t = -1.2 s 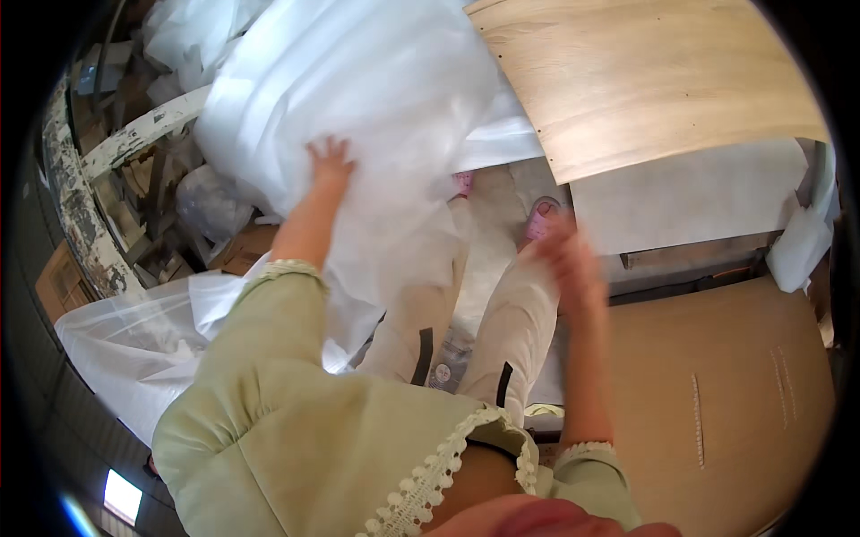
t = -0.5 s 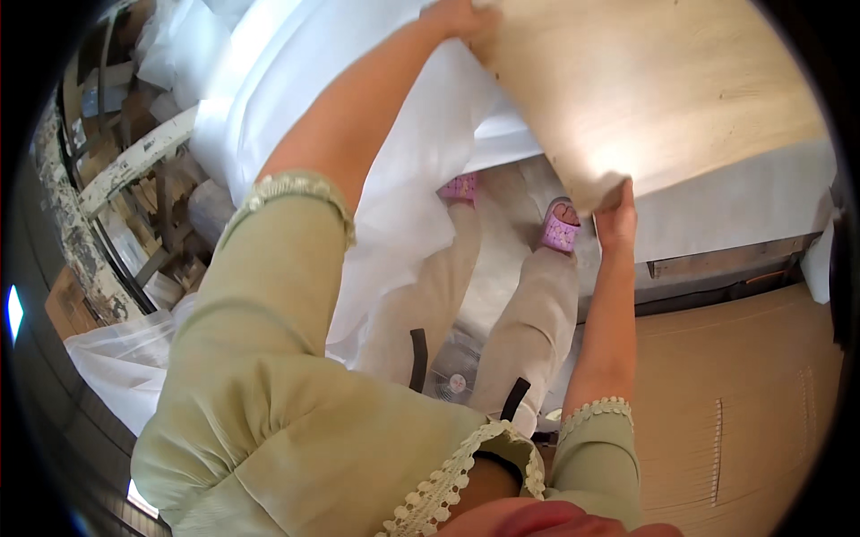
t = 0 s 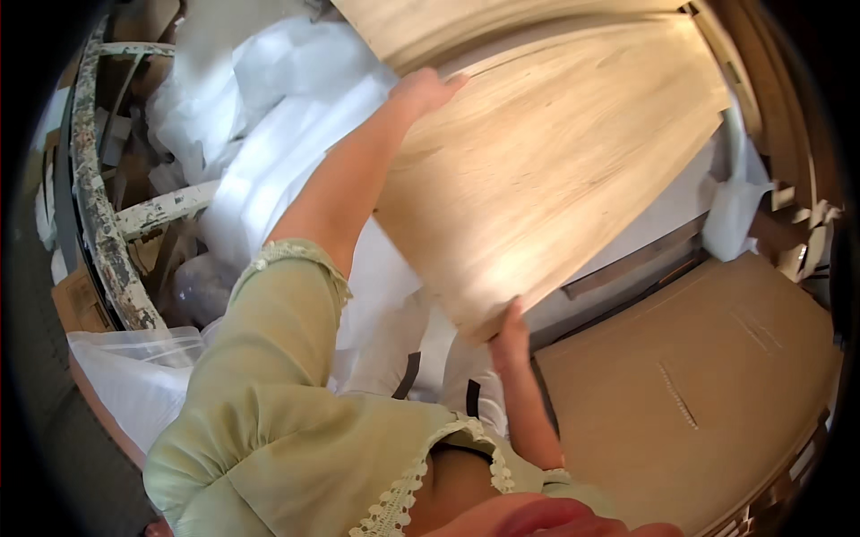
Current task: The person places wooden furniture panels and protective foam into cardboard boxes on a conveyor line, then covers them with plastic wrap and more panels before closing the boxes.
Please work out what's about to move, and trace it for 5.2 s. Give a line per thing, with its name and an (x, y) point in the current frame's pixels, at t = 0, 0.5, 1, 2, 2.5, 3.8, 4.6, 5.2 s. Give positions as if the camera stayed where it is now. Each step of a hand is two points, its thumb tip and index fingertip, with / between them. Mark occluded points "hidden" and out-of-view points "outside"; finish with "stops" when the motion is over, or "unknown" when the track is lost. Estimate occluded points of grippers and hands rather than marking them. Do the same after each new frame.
long light wooden panel: (558, 168) (337, 292) (249, 466) outside (230, 536) outside outside (236, 523)
left hand: (469, 80)/(434, 84) (197, 191)/(185, 223) (132, 534)/(137, 504) (254, 517)/(271, 515) (242, 504)/(257, 503) (267, 510)/(244, 508) outside (325, 533)/(307, 529)
right hand: (519, 302)/(501, 304) (579, 240)/(554, 230) (547, 229)/(527, 223) (169, 477)/(171, 469) (161, 438)/(166, 434) (165, 430)/(167, 421) (153, 402)/(155, 394) (144, 371)/(147, 361)

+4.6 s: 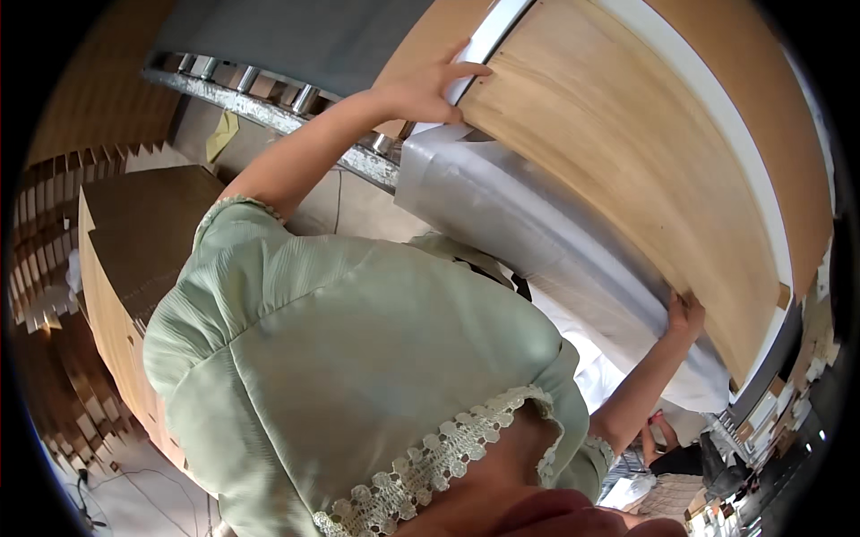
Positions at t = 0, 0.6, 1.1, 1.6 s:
long light wooden panel: (638, 168) (656, 170) (684, 193) (689, 219)
left hand: (449, 115)/(489, 72) (459, 122)/(497, 102) (560, 194)/(592, 160) (567, 195)/(572, 163)
right hand: (696, 291)/(695, 282) (694, 302)/(692, 295) (660, 280)/(687, 279) (662, 265)/(689, 262)

